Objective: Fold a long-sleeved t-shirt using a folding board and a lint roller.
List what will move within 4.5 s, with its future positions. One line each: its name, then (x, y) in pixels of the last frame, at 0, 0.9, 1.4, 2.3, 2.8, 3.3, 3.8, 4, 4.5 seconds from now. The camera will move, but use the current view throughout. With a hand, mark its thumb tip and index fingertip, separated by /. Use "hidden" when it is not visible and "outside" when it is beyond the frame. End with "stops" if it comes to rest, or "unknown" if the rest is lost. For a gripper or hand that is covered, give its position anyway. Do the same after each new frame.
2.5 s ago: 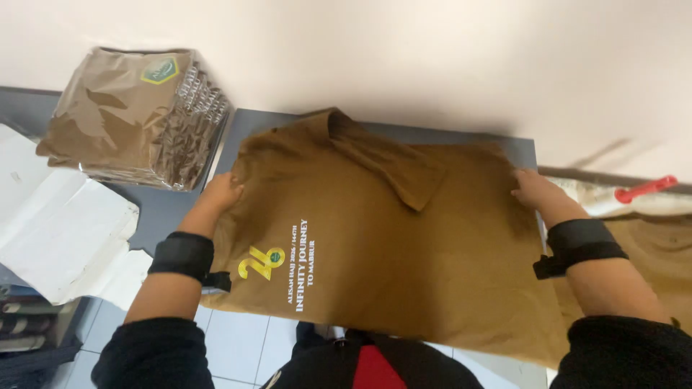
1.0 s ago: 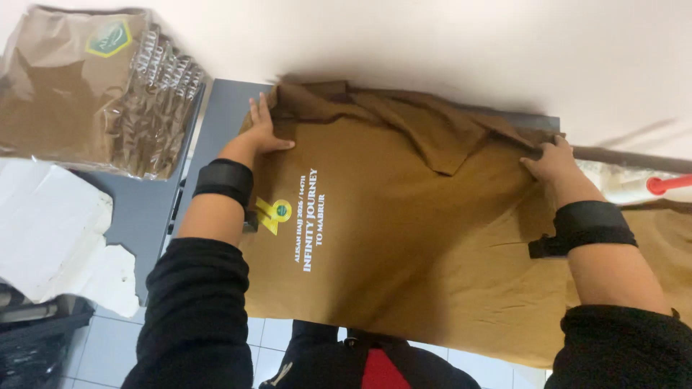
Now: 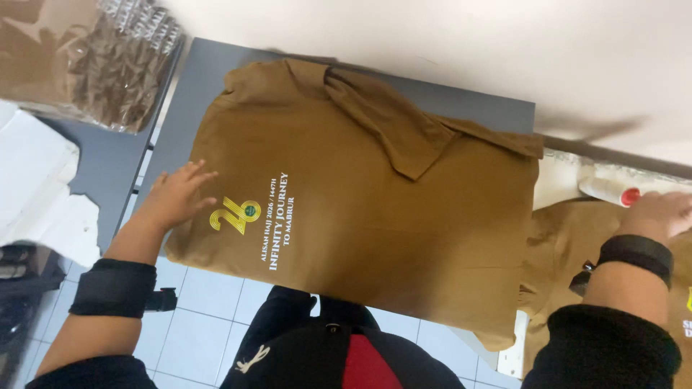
brown long-sleeved t-shirt: (368, 205) (368, 188) (361, 197) (367, 225) (372, 191) (390, 185) (384, 196) (375, 197) (378, 189)
lint roller with red handle: (625, 196) (461, 243) (463, 202) (470, 210) (447, 279) (303, 268) (475, 262) (539, 307) (431, 285)
left hand: (216, 205)/(216, 175) (246, 193)/(256, 143) (240, 194)/(246, 123) (229, 148)/(256, 101) (237, 182)/(239, 133) (247, 258)/(229, 200) (246, 261)/(227, 200) (242, 266)/(226, 203) (233, 267)/(217, 202)
right hand: (653, 202)/(670, 193) (472, 251)/(479, 252) (469, 218)/(471, 211) (469, 230)/(479, 217) (439, 299)/(450, 302) (317, 295)/(326, 284) (470, 283)/(481, 289) (526, 317)/(540, 323) (435, 310)/(447, 304)

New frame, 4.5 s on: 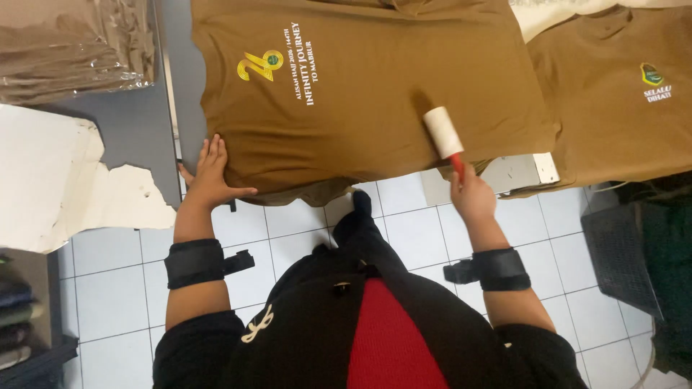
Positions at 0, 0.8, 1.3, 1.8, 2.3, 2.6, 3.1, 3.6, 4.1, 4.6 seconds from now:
brown long-sleeved t-shirt: (373, 73) (370, 89) (365, 81) (362, 72) (353, 65) (341, 57) (362, 59) (362, 71) (364, 77) (355, 77)
lint roller with red handle: (449, 146) (277, 166) (418, 112) (425, 102) (386, 80) (495, 57) (443, 96) (348, 118) (468, 96) (302, 147)
left hand: (258, 197)/(220, 139) (249, 192)/(215, 134) (248, 193)/(215, 132) (246, 189)/(211, 129) (223, 163)/(210, 147) (218, 160)/(210, 150) (237, 157)/(221, 129) (224, 163)/(216, 125) (230, 157)/(217, 128) (226, 154)/(212, 124)
right hand: (457, 173)/(466, 165) (300, 188)/(309, 179) (417, 142)/(430, 145) (427, 135)/(441, 138) (397, 108)/(407, 107) (489, 85)/(499, 86) (455, 121)/(469, 110) (367, 146)/(377, 140) (461, 121)/(473, 124) (326, 164)/(337, 158)

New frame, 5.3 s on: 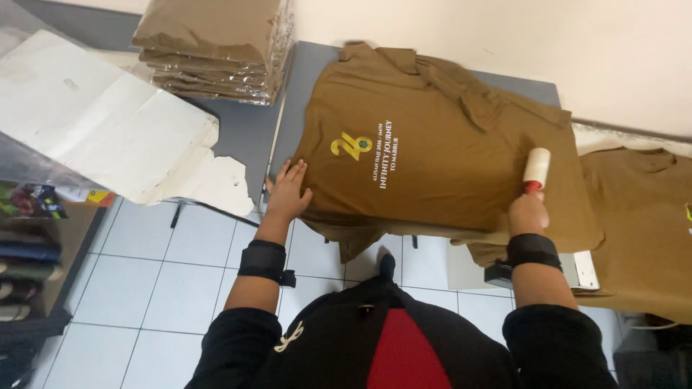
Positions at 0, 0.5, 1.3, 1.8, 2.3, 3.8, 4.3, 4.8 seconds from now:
brown long-sleeved t-shirt: (438, 157) (445, 139) (471, 142) (483, 154) (492, 159) (459, 146) (478, 151) (449, 167)
lint roller with red handle: (534, 178) (425, 173) (619, 152) (610, 138) (621, 142) hidden hidden hidden
white cardboard folding board: (108, 119) (108, 119) (108, 119) (108, 119) (108, 119) (201, 175) (202, 169) (125, 166)
left hand: (308, 192)/(304, 164) (307, 188)/(301, 160) (318, 199)/(316, 172) (322, 216)/(321, 188) (323, 218)/(323, 191) (269, 240)/(268, 211) (258, 226)/(259, 212) (128, 212)/(114, 202)
right hand: (525, 197)/(536, 199) (443, 190)/(453, 192) (616, 163)/(625, 167) (621, 137)/(626, 137) (640, 129)/(658, 127) unknown

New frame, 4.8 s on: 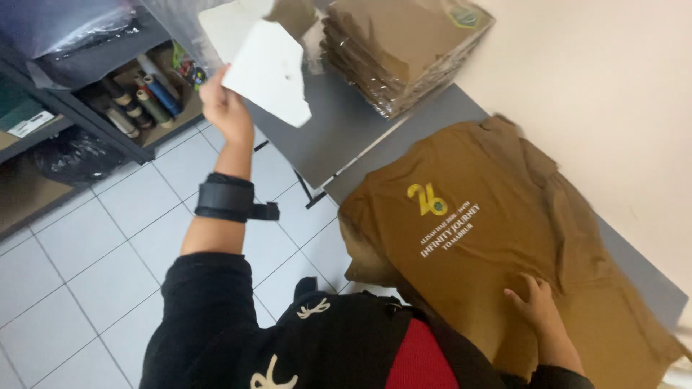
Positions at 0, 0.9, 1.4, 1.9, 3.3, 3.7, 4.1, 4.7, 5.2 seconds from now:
brown long-sleeved t-shirt: (503, 265) (493, 282) (493, 282) (486, 262) (477, 256) (472, 267) (468, 266) (480, 271) (473, 271)
white cardboard folding board: (257, 59) (443, 221) (462, 244) (464, 242) (463, 240) (453, 255) (458, 252) (464, 255) (464, 272)
left hand: (231, 86)/(229, 70) (450, 298)/(459, 297) (420, 304)/(446, 285) (359, 222)/(362, 188) (374, 211)/(379, 180) (396, 210)/(409, 185) (377, 248)/(392, 218) (366, 227)/(344, 174) (350, 203)/(335, 168)
right hand: (508, 297)/(526, 275) (556, 359)/(545, 314) (524, 355)/(524, 321) (559, 300)/(570, 287) (595, 298)/(627, 294) (548, 340)/(593, 310) (551, 340)/(593, 310) (540, 295)/(557, 290) (552, 290)/(555, 278)

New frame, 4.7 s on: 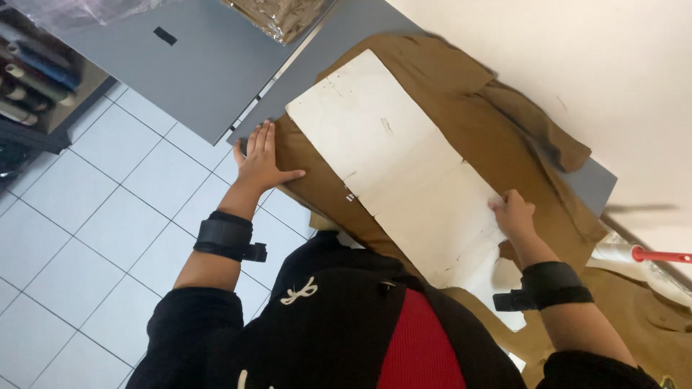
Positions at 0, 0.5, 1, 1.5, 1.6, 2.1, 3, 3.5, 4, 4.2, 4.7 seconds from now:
brown long-sleeved t-shirt: (427, 194) (422, 196) (421, 189) (431, 174) (433, 171) (438, 163) (434, 145) (413, 156) (395, 163) (397, 148) (399, 146)
white cardboard folding board: (409, 182) (411, 199) (413, 197) (420, 179) (421, 174) (439, 150) (443, 117) (401, 130) (380, 135) (375, 119) (369, 113)
left hand: (304, 177)/(267, 125) (283, 156)/(257, 121) (286, 173)/(273, 124) (314, 127)/(306, 89) (338, 111)/(333, 72) (361, 94)/(366, 44) (346, 69)/(345, 27) (286, 118)/(282, 90) (283, 125)/(286, 101) (283, 118)/(286, 93) (283, 118)/(286, 93)
right hand: (491, 204)/(505, 196) (500, 197)/(503, 184) (504, 202)/(508, 189) (531, 225)/(556, 203) (523, 225)/(553, 196) (517, 211)/(549, 180) (486, 218)/(505, 193) (424, 235)/(430, 211) (416, 237)/(427, 218) (419, 231)/(430, 211) (418, 230)/(429, 209)

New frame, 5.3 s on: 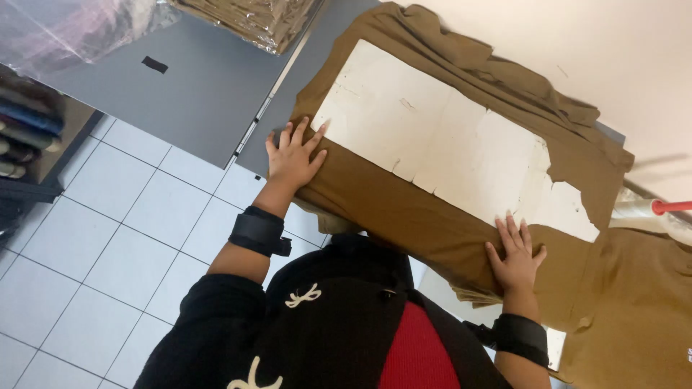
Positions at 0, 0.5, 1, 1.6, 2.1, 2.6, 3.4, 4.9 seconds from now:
brown long-sleeved t-shirt: (454, 151) (457, 146) (452, 146) (455, 150) (468, 170) (454, 186) (467, 184) (469, 172)
white cardboard folding board: (446, 136) (448, 131) (449, 132) (458, 132) (503, 156) (535, 198) stops
left hand: (324, 152)/(323, 126) (322, 151)/(320, 126) (321, 154)/(323, 123) (321, 152)/(320, 122) (329, 158)/(331, 129) (283, 194)/(260, 181) (332, 274)/(326, 261) outside
right hand: (486, 243)/(497, 218) (487, 242)/(497, 219) (484, 243)/(499, 218) (488, 241)/(505, 214) (497, 252)/(517, 227) (556, 299)/(584, 299) (570, 345)/(571, 337) (689, 240)/(668, 239)

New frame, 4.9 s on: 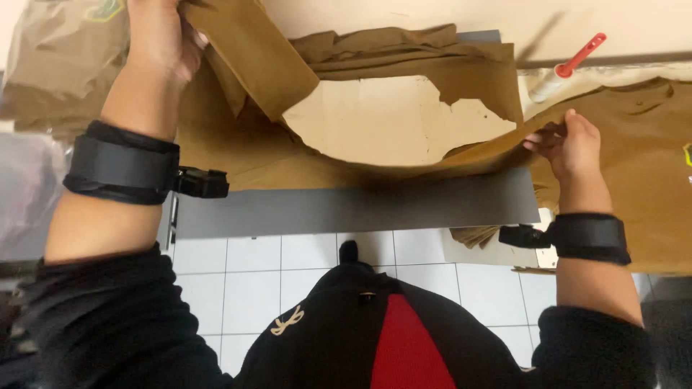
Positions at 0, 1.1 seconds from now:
brown long-sleeved t-shirt: (357, 140) (377, 122)
left hand: outside (242, 177)/(238, 158)
right hand: (573, 107)/(557, 115) (558, 168)/(566, 169)

